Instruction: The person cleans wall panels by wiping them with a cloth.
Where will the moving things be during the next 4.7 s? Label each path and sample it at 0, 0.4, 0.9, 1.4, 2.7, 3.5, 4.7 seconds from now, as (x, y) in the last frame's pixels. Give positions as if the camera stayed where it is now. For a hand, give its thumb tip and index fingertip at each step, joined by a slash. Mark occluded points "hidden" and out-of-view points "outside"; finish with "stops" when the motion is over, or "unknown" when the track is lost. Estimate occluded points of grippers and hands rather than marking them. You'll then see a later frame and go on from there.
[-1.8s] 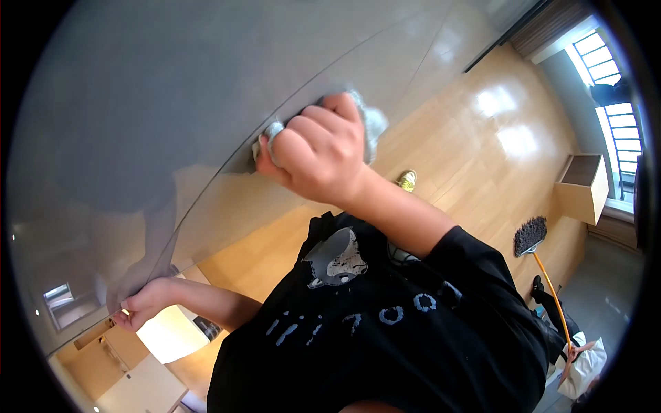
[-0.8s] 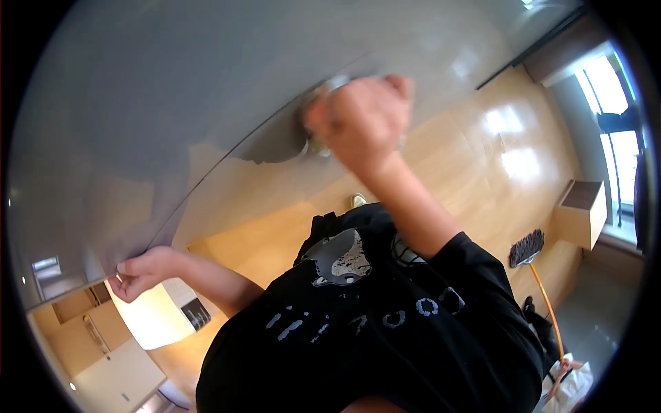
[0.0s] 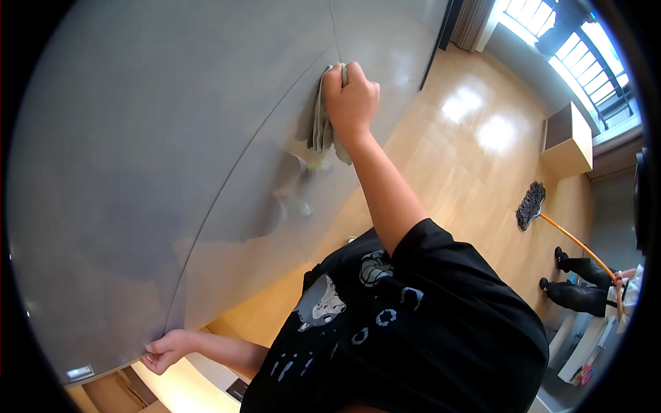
gray-green cleaning cloth: (326, 114) (339, 102) (352, 81) (340, 91) (359, 76) (334, 73) hidden
left hand: (147, 345)/(142, 355) (147, 354)/(141, 367) (148, 361)/(139, 369) (149, 363)/(140, 365) (142, 363)/(143, 357) (149, 371)/(149, 364) unknown
right hand: (337, 68)/(343, 87) (349, 59)/(357, 80) (365, 35)/(369, 53) (351, 41)/(359, 61) (368, 40)/(372, 54) (331, 28)/(343, 40) unknown

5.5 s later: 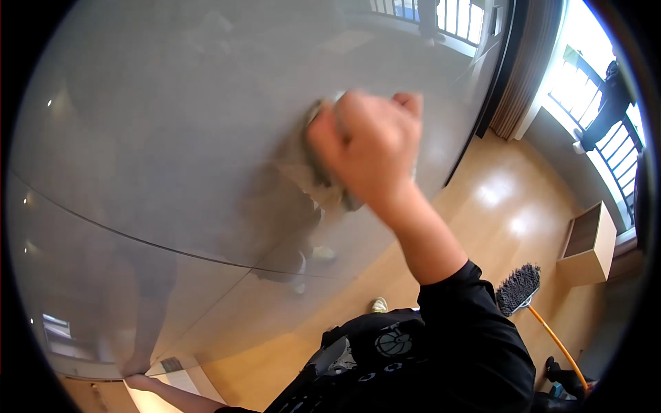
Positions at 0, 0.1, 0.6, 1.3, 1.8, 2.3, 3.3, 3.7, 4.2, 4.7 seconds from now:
gray-green cleaning cloth: (333, 155) (382, 125) (332, 225) (376, 163) (385, 157) (389, 145) (365, 182) (370, 168) (340, 211) (363, 247)
left hand: (123, 372)/(124, 365) (123, 374)/(124, 368) (130, 378)/(132, 370) (128, 382)/(128, 374) (125, 386)/(125, 378) (125, 384)/(125, 376) (123, 378)/(125, 371) (130, 370)/(129, 361) (113, 362)/(113, 355) (126, 379)/(124, 372)
right hand: (330, 104)/(357, 130) (382, 55)/(402, 83) (334, 165)/(358, 191) (379, 110)/(395, 136) (395, 92)/(415, 127) (403, 82)/(421, 115) (376, 134)/(393, 161) (381, 85)/(400, 117) (349, 158)/(363, 181) (366, 226)/(365, 213)

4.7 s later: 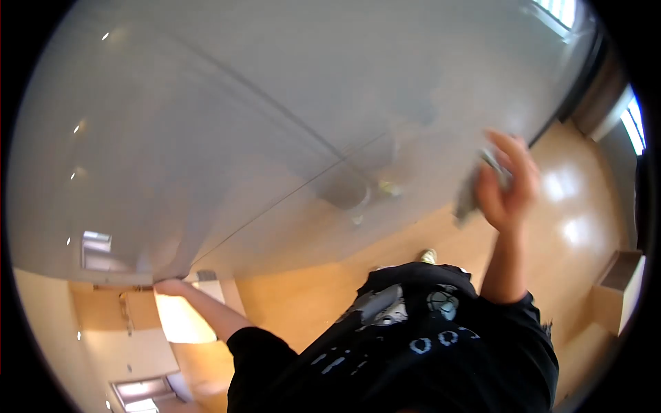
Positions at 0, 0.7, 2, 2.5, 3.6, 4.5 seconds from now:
gray-green cleaning cloth: (477, 186) (554, 264) (451, 367) (428, 310) (373, 308) (389, 284)
left hand: (153, 279)/(155, 271) (164, 270)/(167, 259) (258, 244)/(259, 236) (246, 257)/(243, 250) (126, 191)/(113, 180) (122, 174)/(107, 158)
right hand: (486, 162)/(491, 144) (569, 328)/(576, 297) (450, 370)/(478, 378) (435, 296)/(440, 287) (392, 301)/(395, 292) (399, 265)/(401, 256)

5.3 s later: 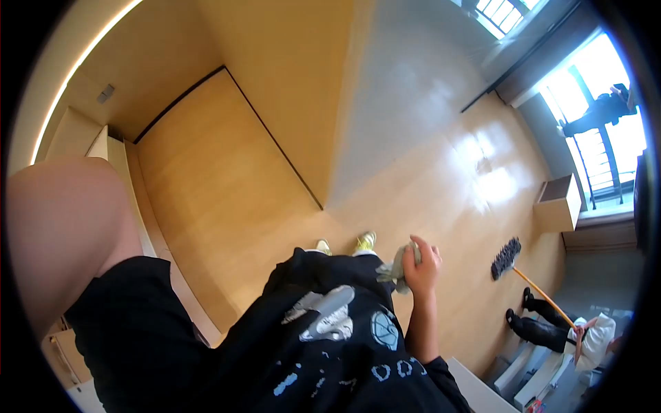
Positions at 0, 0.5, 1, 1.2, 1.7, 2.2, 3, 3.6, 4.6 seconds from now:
gray-green cleaning cloth: (399, 268) (412, 251) (425, 249) (429, 243) (453, 224) (458, 228) (536, 211) (535, 218) (545, 204)
right hand: (410, 248)/(414, 238) (417, 238)/(428, 230) (423, 240)/(435, 235) (430, 234)/(442, 231) (456, 210)/(463, 212) (469, 203)/(466, 210) (553, 205)/(542, 220) (553, 204)/(545, 223) (567, 186)/(559, 204)

